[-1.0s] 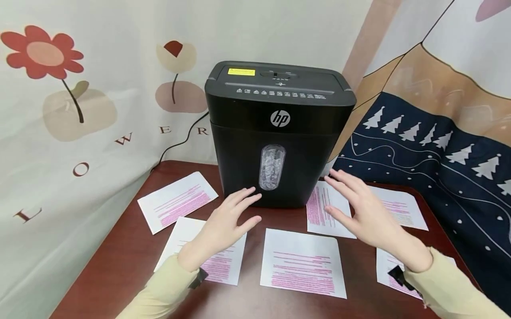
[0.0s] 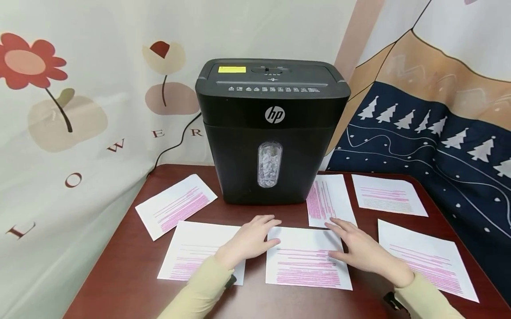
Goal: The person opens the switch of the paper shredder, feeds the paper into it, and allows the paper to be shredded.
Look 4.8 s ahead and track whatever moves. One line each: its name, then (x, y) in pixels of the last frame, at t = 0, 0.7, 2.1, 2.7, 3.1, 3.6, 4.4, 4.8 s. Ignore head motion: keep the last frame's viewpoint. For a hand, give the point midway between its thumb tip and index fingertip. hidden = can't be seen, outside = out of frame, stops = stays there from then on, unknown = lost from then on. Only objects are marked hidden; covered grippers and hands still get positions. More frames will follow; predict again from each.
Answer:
white paper sheet with pink text: (307, 257) (304, 255) (296, 202) (290, 180) (290, 165) (284, 137) (276, 84) (272, 72)
left hand: (272, 232) (271, 237) (249, 201) (237, 190) (228, 173) (212, 141) (206, 81) (207, 70)
right hand: (321, 240) (318, 245) (325, 204) (328, 182) (330, 165) (338, 133) (332, 79) (325, 61)

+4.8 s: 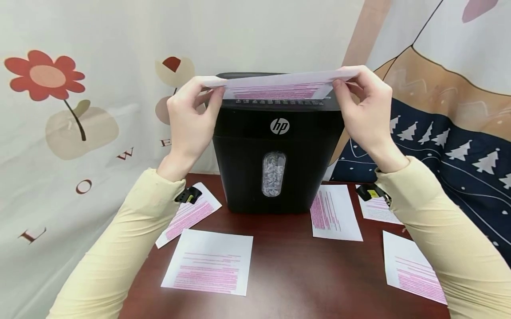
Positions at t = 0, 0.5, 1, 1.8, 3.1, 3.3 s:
white paper sheet with pink text: (278, 86) (278, 76) (280, 69) (278, 73) (280, 76) (280, 78)
left hand: (216, 83) (217, 73) (223, 62) (223, 68) (227, 75) (228, 78)
right hand: (328, 75) (324, 64) (321, 58) (317, 61) (317, 67) (317, 72)

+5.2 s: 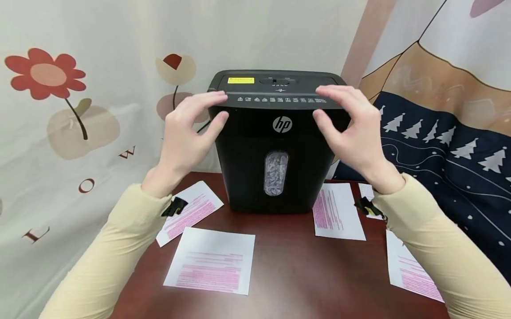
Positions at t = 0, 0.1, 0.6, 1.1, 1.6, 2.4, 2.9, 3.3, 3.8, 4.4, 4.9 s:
white paper sheet with pink text: (212, 260) (212, 260) (212, 260) (212, 260) (212, 260) (211, 259) (216, 259) (221, 258) (236, 251) (255, 222) (265, 210)
left hand: (218, 104) (216, 116) (210, 173) (205, 207) (197, 227) (193, 239) (197, 241) (199, 236) (204, 225) (214, 223) (223, 211)
right hand: (309, 99) (303, 114) (269, 178) (247, 215) (240, 232) (234, 246) (237, 246) (245, 245) (259, 234) (279, 215) (294, 205)

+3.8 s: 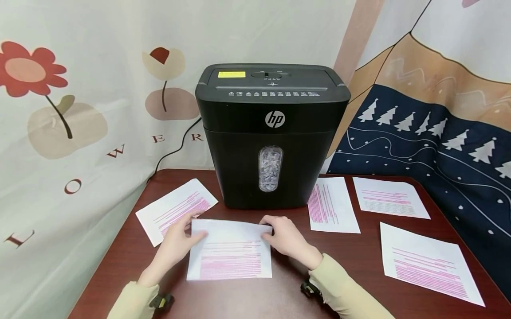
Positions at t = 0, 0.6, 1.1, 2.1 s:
white paper sheet with pink text: (231, 250) (249, 220) (259, 207) (263, 193)
left hand: (198, 224) (208, 222) (217, 209) (218, 195)
right hand: (254, 232) (274, 212) (289, 202) (308, 188)

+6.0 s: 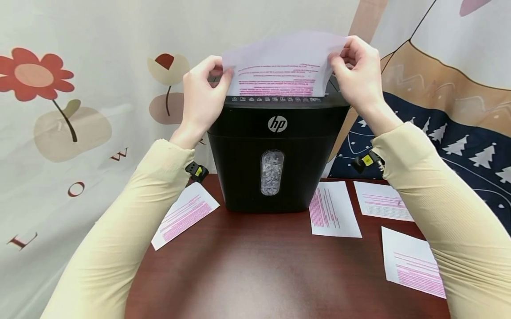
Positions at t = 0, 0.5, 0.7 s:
left hand: (225, 68) (227, 58) (226, 57)

